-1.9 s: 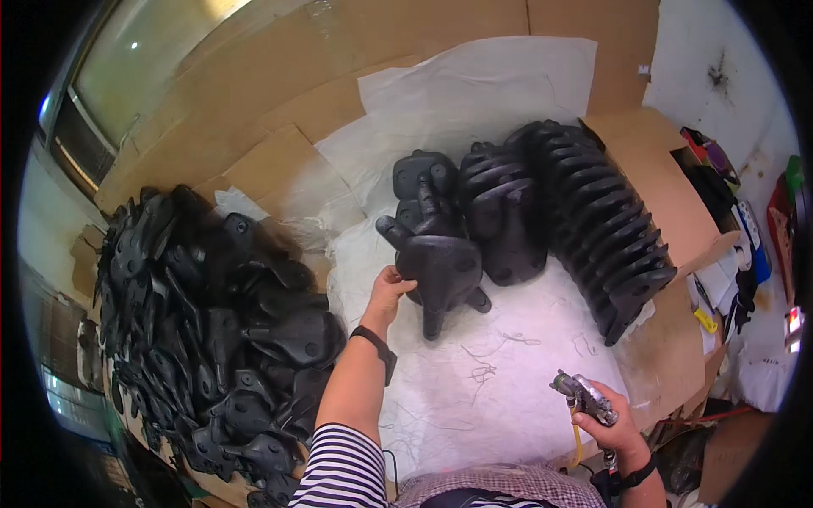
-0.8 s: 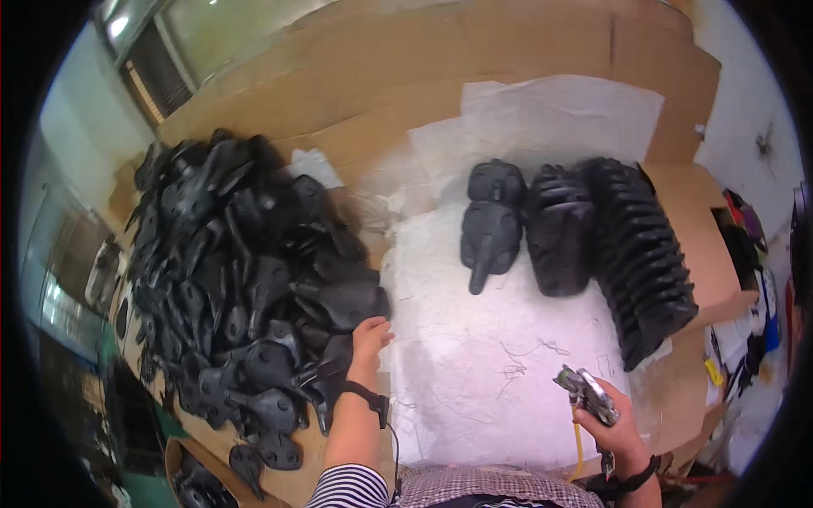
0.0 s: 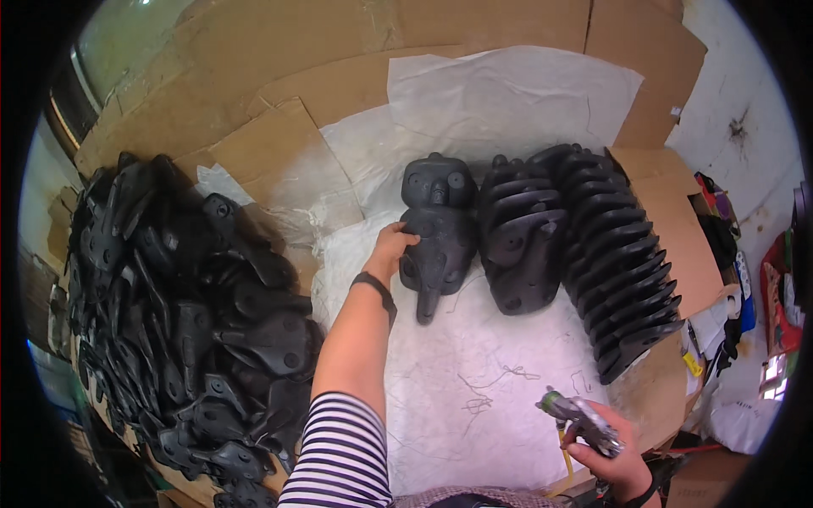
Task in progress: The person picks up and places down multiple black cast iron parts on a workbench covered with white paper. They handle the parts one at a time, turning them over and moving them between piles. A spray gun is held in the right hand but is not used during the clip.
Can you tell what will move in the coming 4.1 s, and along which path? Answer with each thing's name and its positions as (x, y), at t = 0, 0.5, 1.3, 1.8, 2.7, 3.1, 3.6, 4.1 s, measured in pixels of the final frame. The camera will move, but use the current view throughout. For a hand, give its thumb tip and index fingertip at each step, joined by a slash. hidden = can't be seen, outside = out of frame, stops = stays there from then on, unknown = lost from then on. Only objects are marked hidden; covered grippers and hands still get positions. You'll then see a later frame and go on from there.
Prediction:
metal spray gun: (583, 423) (579, 412) (642, 370) (568, 387) (601, 367) (558, 375) (530, 385) (530, 387)
black saddle-shaped part: (438, 251) (377, 240) (353, 316) (401, 212) (367, 248) hidden hidden hidden
black saddle-shaped part: hidden (437, 258) (327, 282) (375, 184) hidden hidden hidden hidden
black saddle-shaped part: (438, 185) (438, 185) (438, 185) (438, 185) (333, 247) (424, 213) (388, 277) hidden
black saddle-shaped part: hidden hidden hidden hidden (433, 226) (460, 217) (395, 244) hidden
left hand: (417, 239)/(415, 227) (343, 239)/(345, 223) (337, 334)/(334, 311) (391, 229)/(390, 212) (326, 277)/(323, 259) (403, 225)/(410, 215) (357, 307)/(355, 273) (295, 224)/(294, 219)
right hand: (569, 450)/(575, 409) (563, 440)/(576, 393) (620, 410)/(642, 347) (552, 415)/(558, 374) (578, 394)/(596, 341) (544, 399)/(550, 364) (519, 408)/(526, 371) (518, 408)/(524, 374)

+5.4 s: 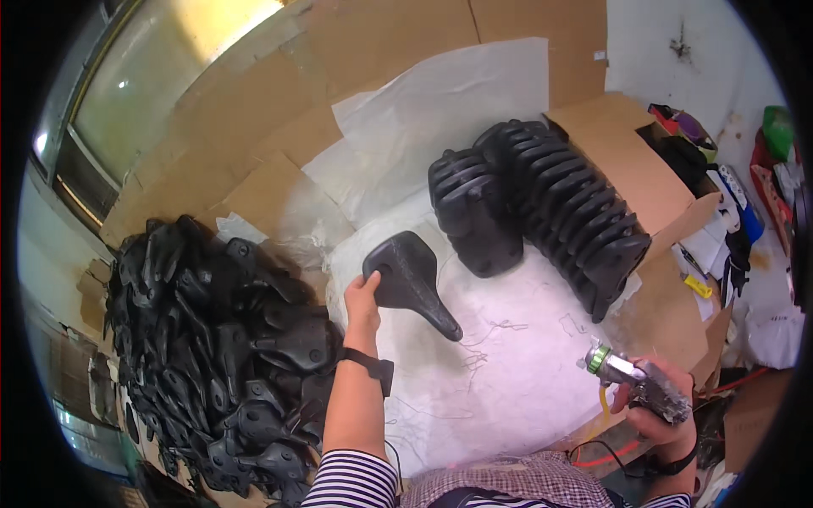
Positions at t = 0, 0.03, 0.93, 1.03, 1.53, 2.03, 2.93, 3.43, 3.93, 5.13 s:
metal spray gun: (640, 384) (643, 388) (641, 360) (636, 360) (640, 351) (596, 359) (646, 336) (625, 326) stops
black saddle-shaped part: (406, 276) (410, 278) (510, 234) (516, 237) (469, 233) (349, 249) hidden hidden hidden hidden
black saddle-shaped part: (490, 244) (490, 244) (462, 221) (458, 218) (440, 204) hidden hidden hidden hidden hidden
black saddle-shaped part: hidden hidden hidden hidden hidden hidden (488, 232) (484, 238) (428, 219) (442, 237)
black saddle-shaped part: hidden hidden hidden hidden hidden hidden hidden hidden (487, 215) (458, 273)
left hand: (375, 272)/(376, 270) (379, 275)/(380, 273) (485, 257)/(479, 244) (495, 264)/(489, 249) (428, 255)/(422, 227) (370, 263)/(356, 237) (428, 255)/(424, 250) (469, 257)/(467, 249) (396, 237)/(399, 224) (413, 248)/(412, 231)
right hand: (620, 415)/(625, 365) (627, 418)/(633, 370) (633, 382)/(635, 349) (628, 381)/(630, 347) (630, 374)/(635, 336) (588, 377)/(594, 347) (636, 359)/(641, 320) (619, 346)/(620, 314) stops

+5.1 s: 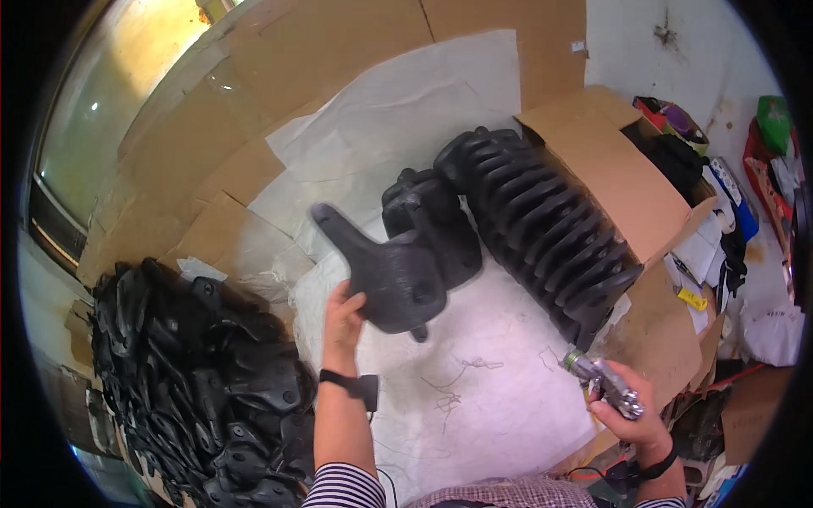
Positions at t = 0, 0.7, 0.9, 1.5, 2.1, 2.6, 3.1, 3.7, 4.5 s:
metal spray gun: (606, 384) (604, 382) (620, 372) (607, 378) (593, 371) (568, 384) (523, 401) (558, 376) (565, 373)
black saddle-shaped part: (394, 282) (395, 298) (354, 290) (411, 272) (404, 280) (434, 282) (54, 273) hidden hidden
black saddle-shaped part: (415, 320) (414, 344) (385, 330) hidden hidden hidden hidden hidden hidden
black saddle-shaped part: (451, 250) (393, 255) (376, 256) hidden hidden hidden hidden hidden hidden
black saddle-shaped part: hidden (440, 238) (440, 238) (451, 238) (451, 262) hidden hidden hidden hidden
left hand: (364, 297)/(362, 276) (382, 318)/(367, 282) (337, 309)/(332, 279) (393, 296)/(391, 264) (375, 297)/(383, 267) (422, 310)/(420, 281) (62, 324)/(71, 325) (429, 261)/(439, 266) (375, 252)/(382, 257)
right hand: (594, 407)/(598, 369) (590, 409)/(597, 363) (603, 406)/(612, 354) (593, 403)/(599, 361) (582, 393)/(585, 359) (560, 406)/(562, 372) (521, 426)/(517, 391) (547, 399)/(553, 364) (556, 397)/(559, 362)

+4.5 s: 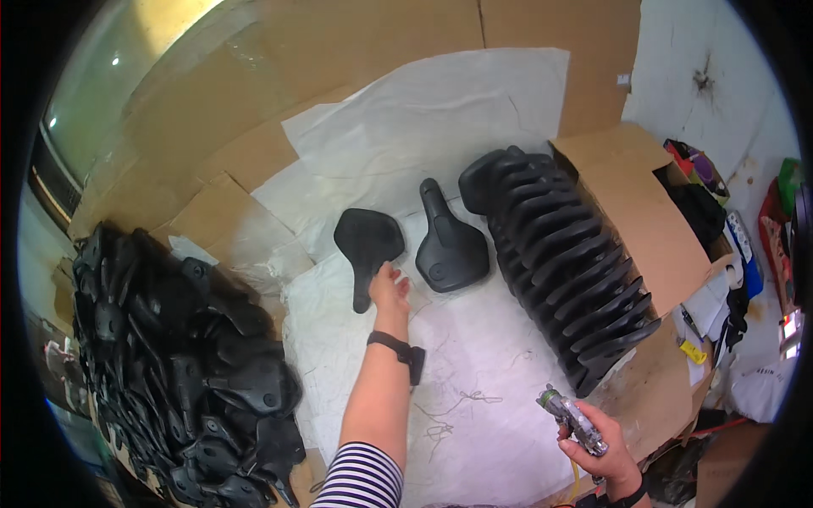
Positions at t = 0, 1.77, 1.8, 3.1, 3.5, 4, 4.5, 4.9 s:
metal spray gun: (574, 422) (626, 438) (625, 434) (638, 364) (574, 398) (517, 440) outside hidden
black saddle-shaped part: (368, 244) (403, 283) (401, 282) (369, 273) (440, 239) (203, 283) hidden hidden
black saddle-shaped part: (451, 251) (451, 251) (451, 251) (451, 251) (470, 254) (208, 254) hidden hidden
left hand: (385, 261)/(391, 267) (383, 308)/(380, 300) (380, 308)/(377, 300) (349, 303)/(348, 282) (425, 256)/(423, 247) (182, 288)/(169, 274) (297, 408)/(292, 397) (468, 391)/(450, 364)
right hand: (562, 445)/(570, 410) (613, 462)/(621, 420) (610, 460)/(619, 419) (618, 398)/(633, 341) (564, 420)/(569, 388) (509, 462)/(509, 426) outside unknown

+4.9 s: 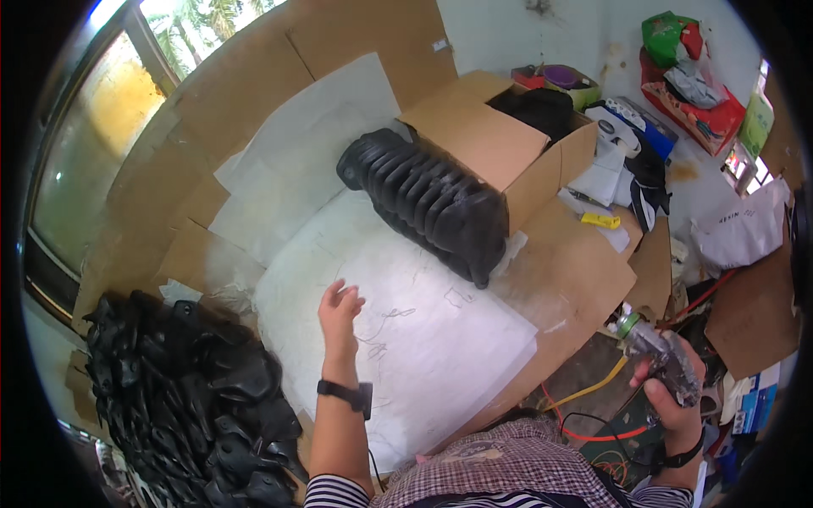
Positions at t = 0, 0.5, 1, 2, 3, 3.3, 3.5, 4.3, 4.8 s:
metal spray gun: (661, 357) (643, 303) (643, 293) (632, 291) (622, 307) (643, 309) (664, 283) (605, 284) (633, 263)
black saddle-shaped part: (480, 237) (474, 240) (465, 255) (454, 240) hidden hidden hidden hidden hidden
black saddle-shaped part: hidden hidden hidden hidden (462, 233) (462, 233) (462, 233) (439, 219) (408, 269)
left hand: (353, 289)/(344, 280) (451, 256)/(444, 250) (440, 274)/(433, 263) (439, 246)/(426, 226) (351, 370)/(349, 364) (392, 306)/(386, 301) (425, 266)/(409, 259) (418, 239)/(408, 228) (386, 298)/(374, 284)
right hand: (648, 385)/(655, 335) (642, 324)/(635, 290) (643, 313)/(632, 286) (632, 309)/(622, 283) (622, 337)/(608, 290) (638, 332)/(632, 297) (657, 314)/(648, 272) (607, 303)/(596, 276) (636, 285)/(623, 251)

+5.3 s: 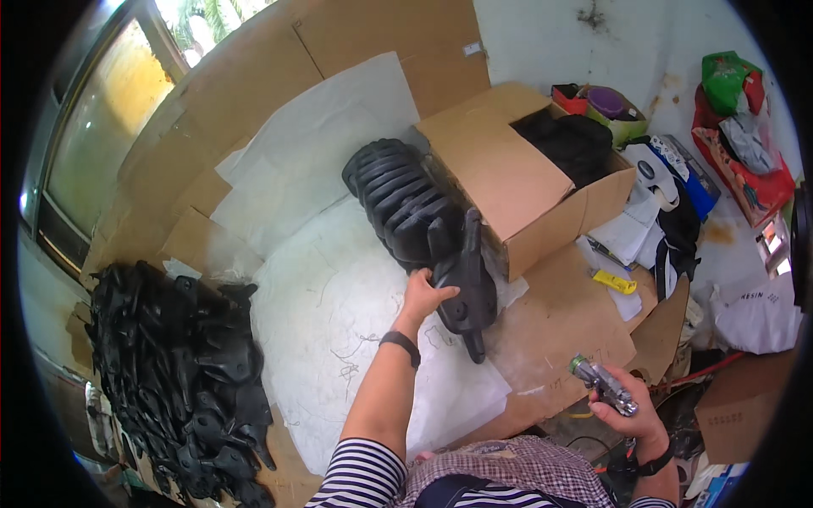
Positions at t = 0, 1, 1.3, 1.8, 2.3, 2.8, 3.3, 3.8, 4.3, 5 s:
metal spray gun: (605, 386) (566, 377) (517, 370) (552, 362) (623, 358) (608, 335) (592, 347) (582, 357) (575, 357) (559, 359)
black saddle-shaped part: (462, 290) (470, 298) (125, 288) hidden hidden hidden hidden hidden hidden hidden
black saddle-shaped part: hidden hidden (437, 254) (437, 254) (437, 254) (395, 269) (407, 249) (436, 244) (443, 273) (448, 264)
left hand: (448, 291)/(435, 281) (452, 316)/(440, 287) (131, 296)/(103, 287) (347, 351)/(346, 348) (405, 274)/(396, 264) (369, 295)/(364, 282) (383, 275)/(372, 255) (416, 260)/(412, 250) (432, 297)/(422, 274) (439, 283)/(429, 256)
right hand: (594, 408)/(598, 371) (559, 397)/(557, 365) (512, 390)/(508, 363) (547, 387)/(543, 347) (612, 387)/(616, 340) (596, 366)/(599, 321) (582, 373)/(582, 335) (575, 377)/(576, 342) (564, 378)/(566, 343) (549, 379)/(549, 345)

